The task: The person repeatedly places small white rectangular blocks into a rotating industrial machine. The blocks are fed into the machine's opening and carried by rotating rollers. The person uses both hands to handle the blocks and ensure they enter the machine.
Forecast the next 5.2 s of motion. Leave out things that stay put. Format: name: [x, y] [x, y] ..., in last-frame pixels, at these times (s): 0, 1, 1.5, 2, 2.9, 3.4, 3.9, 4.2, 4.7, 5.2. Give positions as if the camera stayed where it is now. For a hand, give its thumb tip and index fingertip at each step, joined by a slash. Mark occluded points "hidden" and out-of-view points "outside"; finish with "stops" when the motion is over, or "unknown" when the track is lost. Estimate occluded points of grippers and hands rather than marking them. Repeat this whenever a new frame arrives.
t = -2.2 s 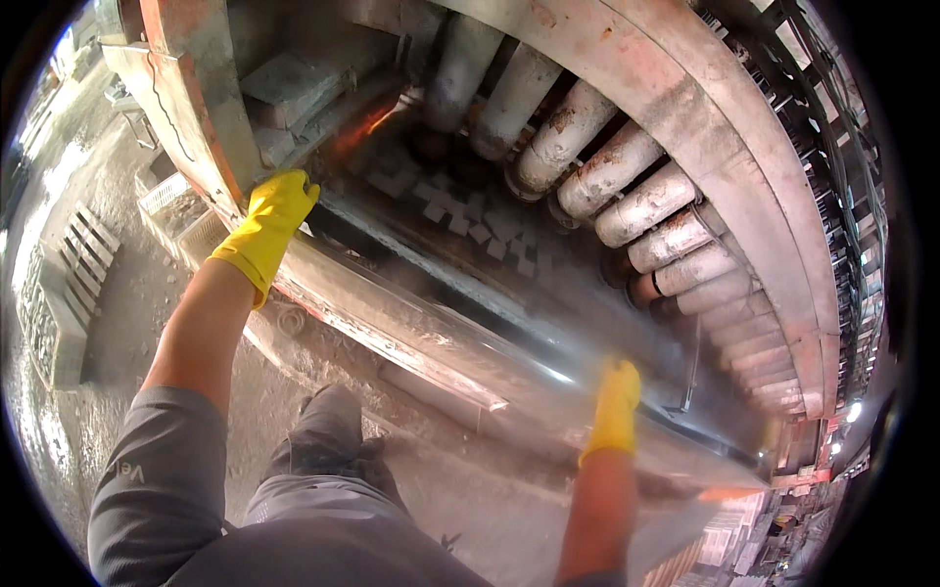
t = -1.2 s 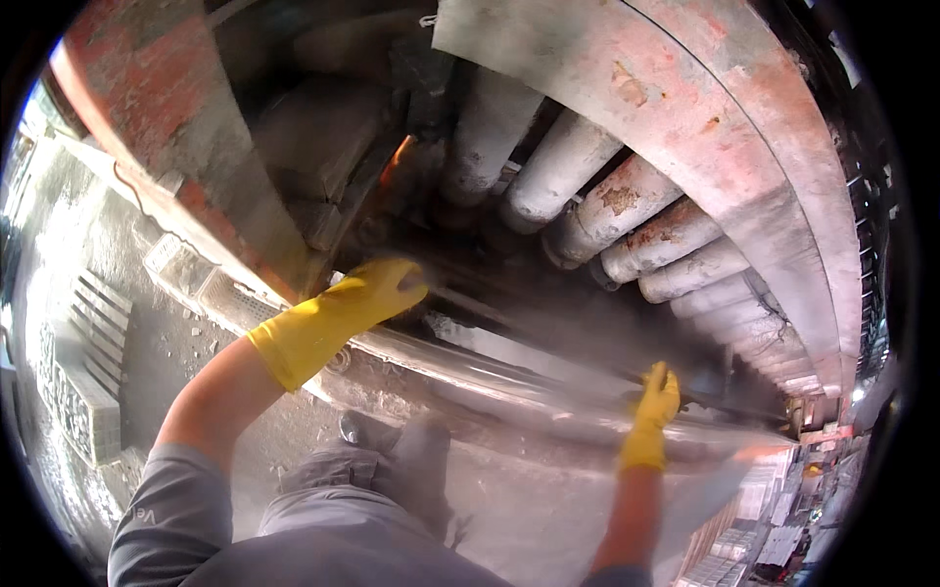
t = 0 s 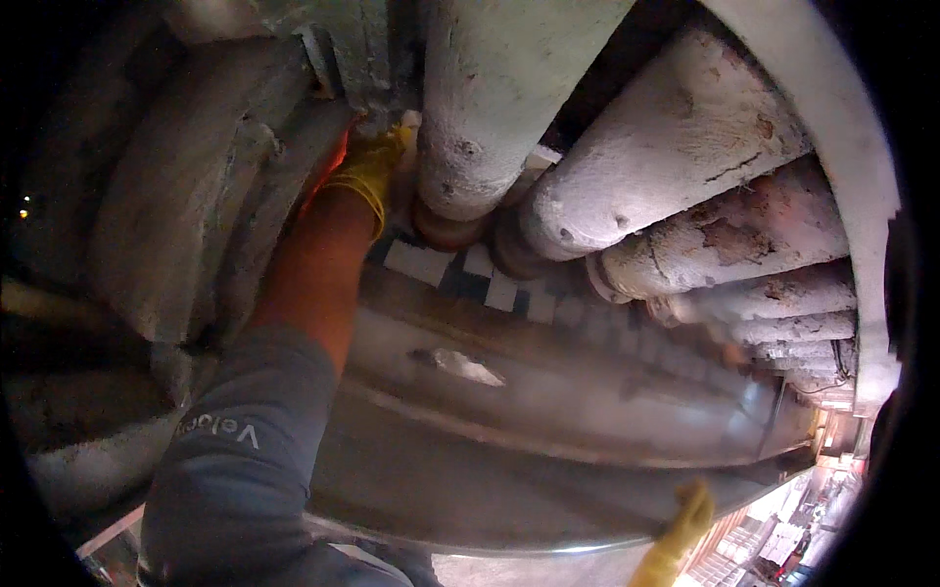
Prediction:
small white stone tile: hidden hidden hidden [361, 190] [411, 256] [309, 528] hidden hidden hidden hidden
left hand: [402, 146]/[392, 126] [387, 156]/[377, 138] [389, 206]/[384, 173] [388, 225]/[370, 191] [400, 254]/[417, 267] [290, 523]/[303, 511] [293, 528]/[302, 494] [355, 436]/[354, 401] [376, 378]/[386, 345] [437, 163]/[421, 155]
right hand: [701, 487]/[694, 482] [670, 529]/[665, 525] [659, 544]/[657, 539] [646, 555]/[646, 548] [676, 499]/[673, 494] [690, 476]/[685, 470] [702, 452]/[700, 449] [710, 432]/[708, 432] [718, 412]/[716, 414] [715, 434]/[706, 433]

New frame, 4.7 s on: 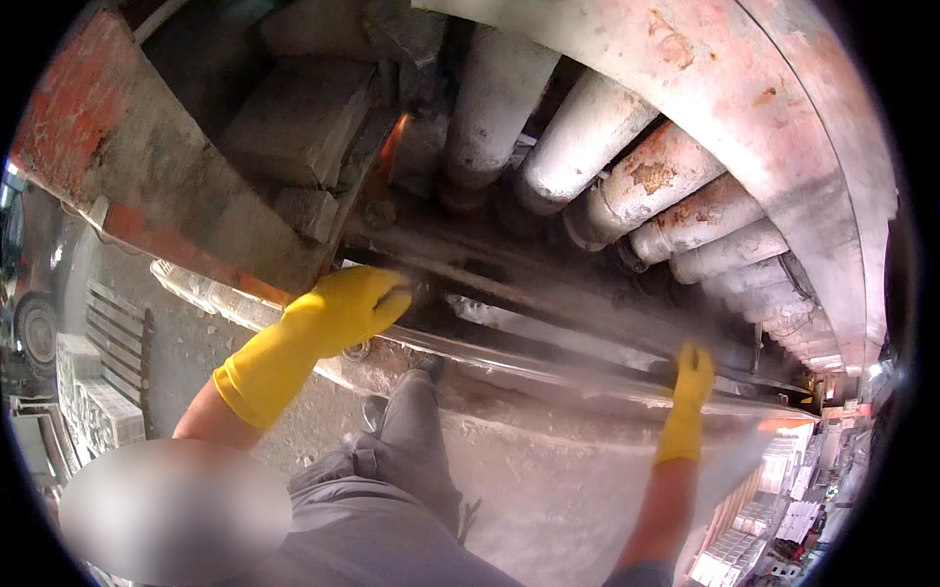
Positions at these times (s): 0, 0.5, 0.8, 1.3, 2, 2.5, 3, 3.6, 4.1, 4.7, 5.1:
left hand: [400, 298]/[406, 275] [435, 154]/[422, 149] [423, 159]/[412, 150] [388, 183]/[375, 165] [416, 251]/[394, 212] [404, 336]/[387, 296] [424, 417]/[429, 371] [370, 411]/[364, 384] [376, 375]/[368, 348] [358, 309]/[347, 293] [367, 263]/[353, 253]
right hand: [690, 343]/[691, 350] [692, 364]/[685, 367] [681, 395]/[679, 396] [675, 415]/[672, 416] [662, 441]/[661, 440] [657, 456]/[652, 454] [654, 457]/[653, 455] [678, 423]/[674, 417] [702, 402]/[699, 401] [707, 383]/[710, 383] [712, 361]/[714, 364]

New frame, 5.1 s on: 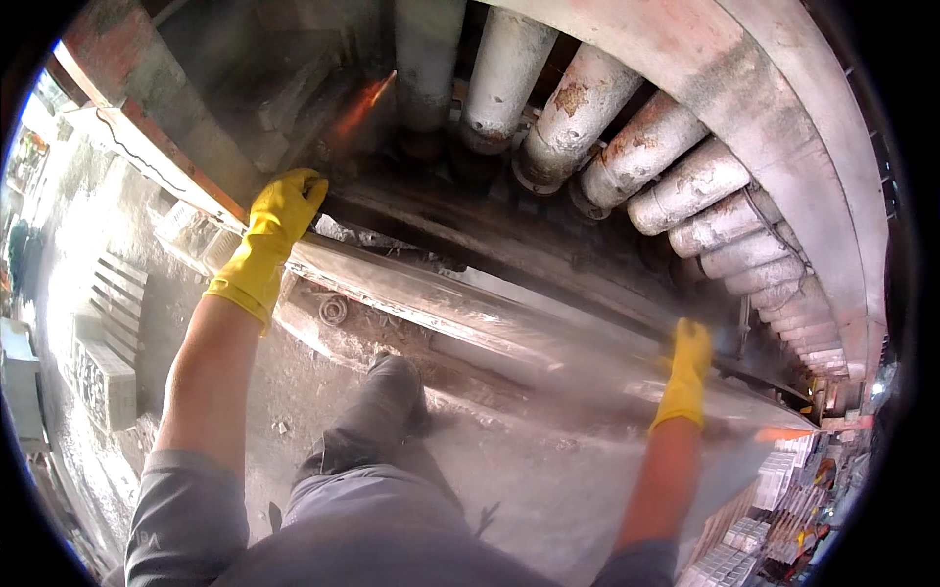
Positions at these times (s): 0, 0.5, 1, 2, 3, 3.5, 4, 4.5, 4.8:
left hand: [323, 182]/[316, 177] [330, 171]/[320, 163] [315, 195]/[307, 188] [295, 235]/[287, 226] [279, 276]/[270, 265] [277, 283]/[269, 270] [290, 251]/[281, 241] [293, 239]/[284, 231] [297, 231]/[289, 223]
right hand: [684, 316]/[689, 323] [680, 305]/[688, 314] [672, 332]/[682, 336] [662, 370]/[684, 371] [648, 409]/[669, 407] [643, 417]/[666, 414] [657, 389]/[678, 388] [659, 377]/[678, 376] [662, 365]/[680, 366]

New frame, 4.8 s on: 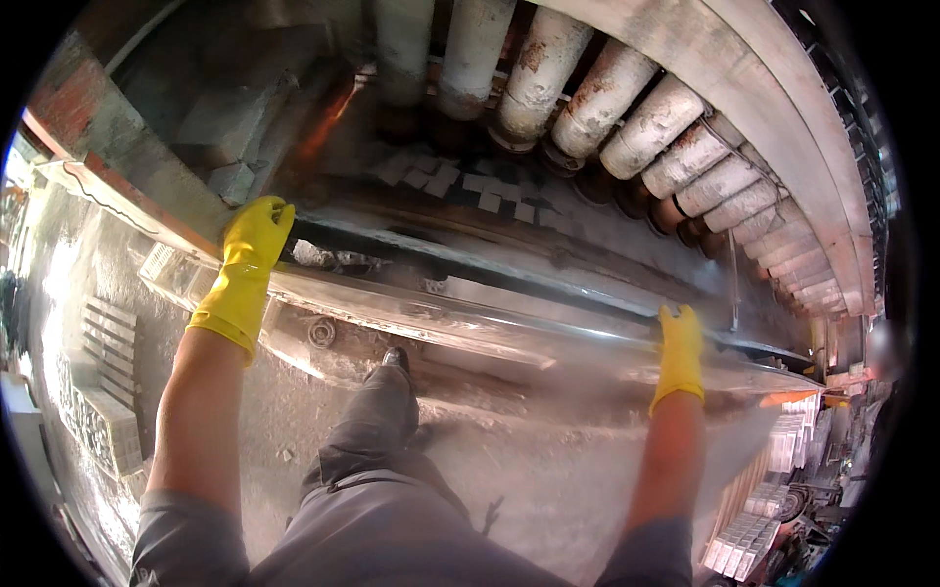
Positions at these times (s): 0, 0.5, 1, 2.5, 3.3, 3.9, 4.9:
left hand: [291, 209]/[282, 205] [305, 176]/[294, 175] [312, 158]/[302, 156] [294, 202]/[284, 197] [284, 236]/[274, 229] [279, 256]/[270, 248] [290, 214]/[279, 208]
right hand: [665, 306]/[681, 307] [670, 279]/[685, 280] [670, 259]/[685, 263] [668, 301]/[685, 299] [665, 332]/[679, 331] [660, 348]/[672, 348] [667, 310]/[681, 312]

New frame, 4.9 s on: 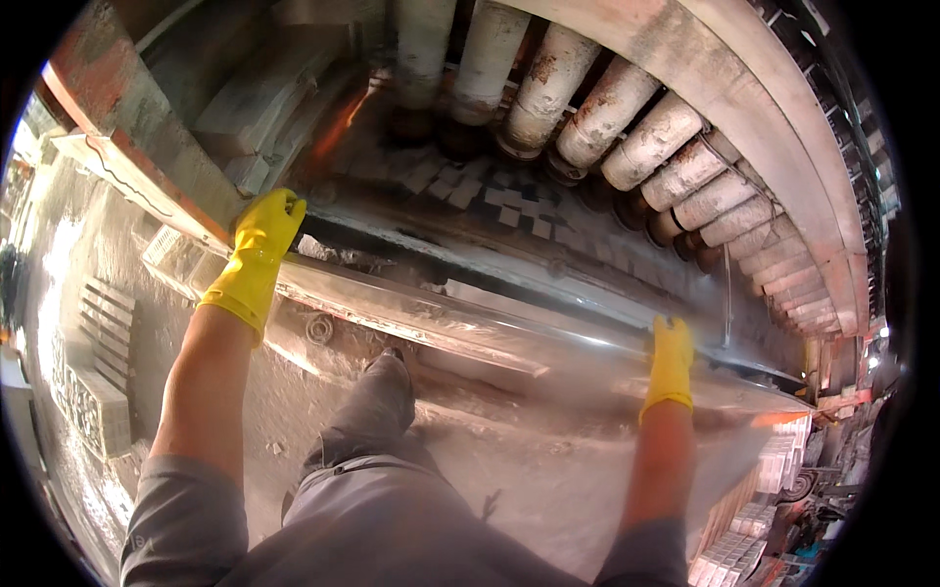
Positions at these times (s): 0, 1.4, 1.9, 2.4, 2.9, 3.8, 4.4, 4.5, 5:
left hand: [301, 203]/[291, 198] [328, 149]/[316, 147] [332, 141]/[319, 140] [317, 162]/[305, 163] [309, 180]/[297, 177] [293, 218]/[281, 213] [284, 242]/[273, 236] stops
right hand: [658, 316]/[671, 319] [667, 268]/[678, 276] [666, 260]/[676, 268] [665, 279]/[675, 286] [663, 296]/[674, 301] [657, 330]/[670, 334] [652, 353]/[665, 355] stops

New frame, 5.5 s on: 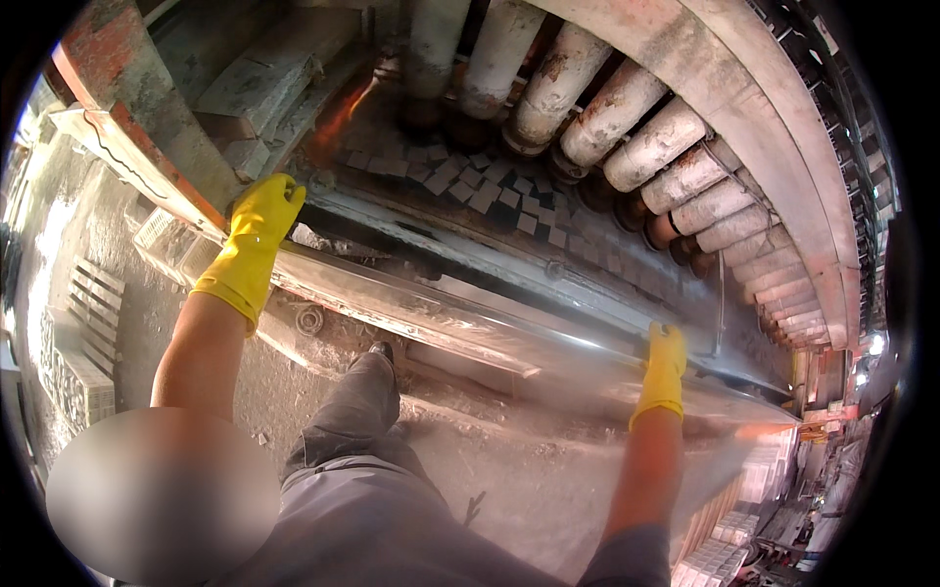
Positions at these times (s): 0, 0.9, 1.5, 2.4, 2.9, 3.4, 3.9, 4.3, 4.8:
left hand: [302, 190]/[289, 185] [316, 164]/[304, 159] [332, 137]/[321, 135] [325, 150]/[313, 146] [310, 163]/[299, 158] [302, 183]/[291, 177] [316, 229]/[307, 216] [342, 191]/[334, 181] [339, 188]/[318, 180]
right hand: [654, 321]/[665, 326] [659, 294]/[670, 300] [661, 266]/[673, 273] [668, 272]/[675, 283] [667, 290]/[672, 301] [667, 306]/[672, 315] [660, 344]/[673, 358] [629, 350]/[636, 362] [623, 373]/[632, 381]

